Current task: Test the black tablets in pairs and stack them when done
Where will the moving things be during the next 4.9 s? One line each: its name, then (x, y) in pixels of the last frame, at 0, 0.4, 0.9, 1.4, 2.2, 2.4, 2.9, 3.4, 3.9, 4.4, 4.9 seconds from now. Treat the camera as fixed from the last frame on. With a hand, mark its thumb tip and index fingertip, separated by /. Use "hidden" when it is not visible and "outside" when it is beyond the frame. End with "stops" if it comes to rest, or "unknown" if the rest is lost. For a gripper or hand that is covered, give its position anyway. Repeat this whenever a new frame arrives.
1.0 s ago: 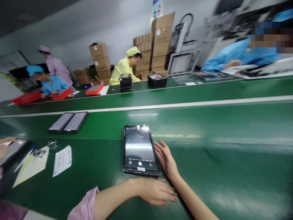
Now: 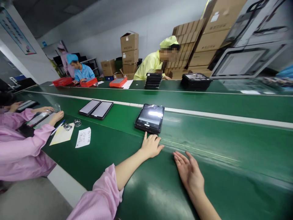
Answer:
black tablet: (89, 107) (89, 107) (89, 107) (89, 107) (99, 107) (99, 107) (103, 110) (123, 133) (139, 162) stops
black tablet: (102, 109) (102, 109) (102, 109) (102, 109) (112, 109) (113, 109) (119, 111) (142, 127) (173, 187) (170, 190) (170, 190)
left hand: (164, 146)/(161, 140) (156, 137)/(156, 141) (93, 117)/(97, 115) (91, 120)/(98, 116) (95, 115)/(102, 111) (96, 117)/(100, 113) (104, 116)/(108, 115) (134, 138)/(134, 140) (139, 207)/(138, 205) (122, 154)/(125, 150) (121, 139)/(127, 136)
right hand: (188, 156)/(185, 152) (188, 157)/(184, 152) (188, 157)/(183, 152) (187, 156)/(183, 151) (188, 158)/(184, 152) (187, 157)/(184, 152) (187, 157)/(184, 151) (186, 156)/(184, 153) (199, 161)/(195, 156) (181, 164)/(174, 160) (189, 172)/(178, 163)

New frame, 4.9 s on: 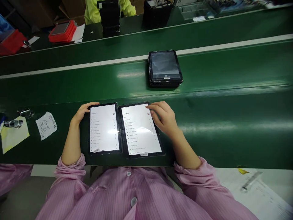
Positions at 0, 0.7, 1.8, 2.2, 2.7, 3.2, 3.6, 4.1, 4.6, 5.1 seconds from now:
black tablet: (104, 128) (104, 128) (104, 128) (104, 128) (104, 128) (104, 137) (104, 136) (106, 136) (107, 135) (113, 133)
left hand: (91, 109)/(97, 104) (85, 110)/(88, 104) (95, 111)/(100, 102) (98, 131)/(98, 104) (101, 120)/(101, 105) (114, 111)/(111, 108) (114, 107)/(110, 109) (112, 110)/(110, 109) (116, 105)/(117, 108) (114, 100)/(112, 108)
right hand: (151, 111)/(144, 108) (143, 135)/(136, 131) (151, 126)/(139, 126) (142, 128)/(136, 128) (158, 110)/(146, 108) (151, 103)/(142, 104) (151, 104)/(141, 105) (156, 101)/(144, 106) (157, 99)/(145, 102) (158, 98)/(146, 100)

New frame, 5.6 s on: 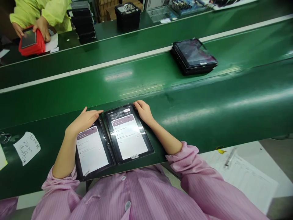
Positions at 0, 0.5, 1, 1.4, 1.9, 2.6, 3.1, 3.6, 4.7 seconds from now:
left hand: (99, 113)/(104, 111) (100, 114)/(105, 112) (93, 120)/(97, 110) (94, 133)/(99, 109) (96, 130)/(97, 110) (98, 137)/(101, 119) (96, 136)/(102, 126) (95, 136)/(101, 124) (96, 136)/(96, 111)
right hand: (134, 101)/(133, 106) (142, 98)/(132, 102) (133, 108)/(127, 108) (131, 128)/(128, 100) (132, 115)/(134, 101) (135, 120)/(137, 113) (135, 121)/(138, 115) (135, 121)/(135, 112) (136, 117)/(136, 109)

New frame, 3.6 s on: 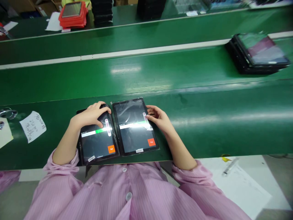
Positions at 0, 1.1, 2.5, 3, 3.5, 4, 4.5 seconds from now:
black tablet: (98, 136) (97, 135) (100, 128) (100, 129) stops
black tablet: (135, 126) (135, 126) (141, 129) stops
left hand: (102, 125)/(109, 114) (102, 126)/(105, 101) (104, 120)/(104, 104) (105, 120)/(104, 104) (104, 122)/(103, 106) (105, 122)/(107, 103) (101, 124)/(106, 105)
right hand: (145, 116)/(145, 108) (146, 112)/(147, 104) (140, 107)/(142, 102) (137, 106)/(138, 102) (137, 106)/(138, 101) (137, 106)/(138, 101) (138, 111)/(139, 105)

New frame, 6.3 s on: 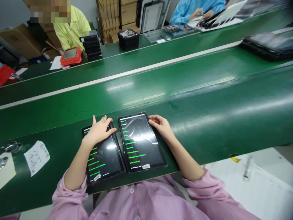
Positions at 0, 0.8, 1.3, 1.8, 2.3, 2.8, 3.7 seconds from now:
black tablet: (103, 154) (100, 150) (100, 150) (100, 150) (102, 145) (124, 133) (125, 132)
black tablet: (141, 142) (140, 143) (137, 141) (103, 150) (103, 150) (124, 126) (126, 125)
left hand: (115, 128)/(112, 123) (128, 143)/(119, 136) (116, 160)/(110, 139) (62, 158)/(68, 146) (88, 132)/(92, 125) (102, 120)/(98, 114) (94, 112)/(100, 106)
right hand: (147, 121)/(148, 118) (162, 142)/(155, 132) (170, 139)/(156, 125) (124, 145)/(121, 131) (137, 114)/(129, 109) (137, 108)/(129, 101) (143, 104)/(132, 101)

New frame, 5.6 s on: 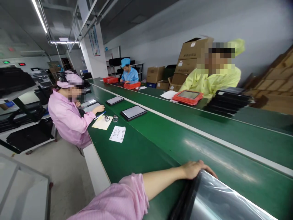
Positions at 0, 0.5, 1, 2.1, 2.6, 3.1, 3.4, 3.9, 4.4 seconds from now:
black tablet: (224, 207) (214, 215) (225, 198) (282, 197) stops
black tablet: (231, 200) (223, 207) (234, 192) (292, 191) stops
black tablet: (134, 112) (134, 112) (134, 112) (134, 112) (151, 121) (155, 120) (162, 127) (201, 167) outside
left hand: (199, 159)/(215, 178) (197, 158)/(212, 172) (189, 153)/(196, 155) (166, 136)/(166, 134) (137, 123)/(142, 121) (143, 124)/(148, 124) (158, 131)/(161, 134) (208, 198)/(209, 195) outside

